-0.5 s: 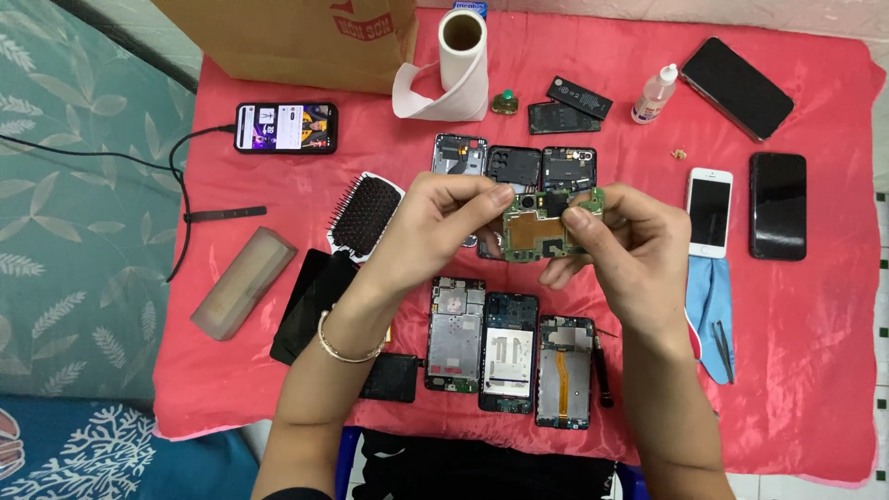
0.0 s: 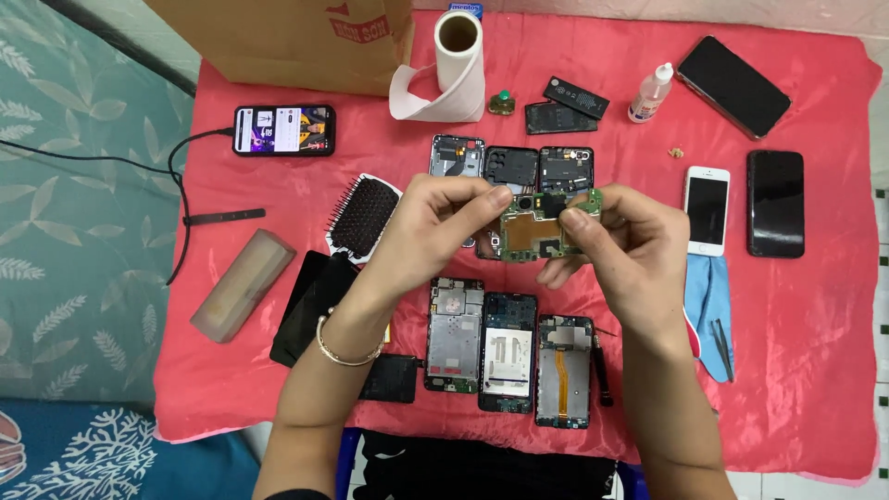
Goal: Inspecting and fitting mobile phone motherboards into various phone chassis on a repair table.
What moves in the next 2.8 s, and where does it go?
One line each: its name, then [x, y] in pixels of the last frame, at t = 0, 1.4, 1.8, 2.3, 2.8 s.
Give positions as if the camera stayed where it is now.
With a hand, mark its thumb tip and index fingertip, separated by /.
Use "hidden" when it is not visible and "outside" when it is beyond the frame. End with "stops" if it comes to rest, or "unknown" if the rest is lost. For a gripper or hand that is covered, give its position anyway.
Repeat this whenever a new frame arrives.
green phone motherboard: [542, 225] [543, 210] [563, 240] [561, 263] [543, 245]
left hand: [509, 196]/[505, 231] [495, 210]/[504, 190] [533, 243]/[538, 223] [543, 267]/[540, 254] [529, 246]/[519, 237]
right hand: [567, 214]/[564, 223] [567, 262]/[581, 209] [555, 238]/[562, 227] [553, 258]/[555, 250] [541, 252]/[549, 238]

